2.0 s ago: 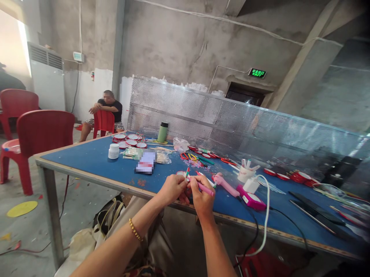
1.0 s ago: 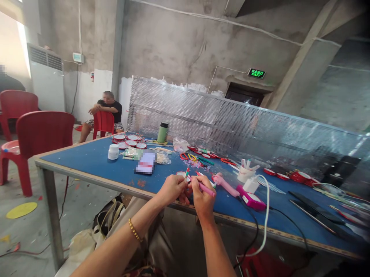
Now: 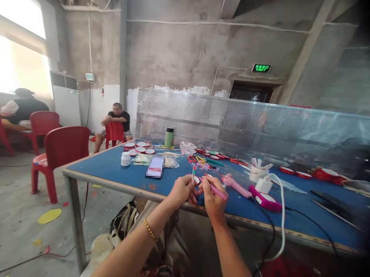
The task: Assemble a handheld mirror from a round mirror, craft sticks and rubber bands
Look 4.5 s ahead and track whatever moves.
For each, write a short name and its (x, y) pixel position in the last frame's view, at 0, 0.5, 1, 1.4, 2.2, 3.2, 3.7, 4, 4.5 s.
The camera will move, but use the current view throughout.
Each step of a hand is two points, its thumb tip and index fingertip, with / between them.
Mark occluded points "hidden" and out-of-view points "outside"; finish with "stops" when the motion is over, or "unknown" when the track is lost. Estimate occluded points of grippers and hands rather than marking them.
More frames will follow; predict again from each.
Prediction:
right hand: (204, 179)/(202, 179) (203, 176)/(200, 174) (202, 179)/(200, 183) (200, 182)/(197, 186) stops

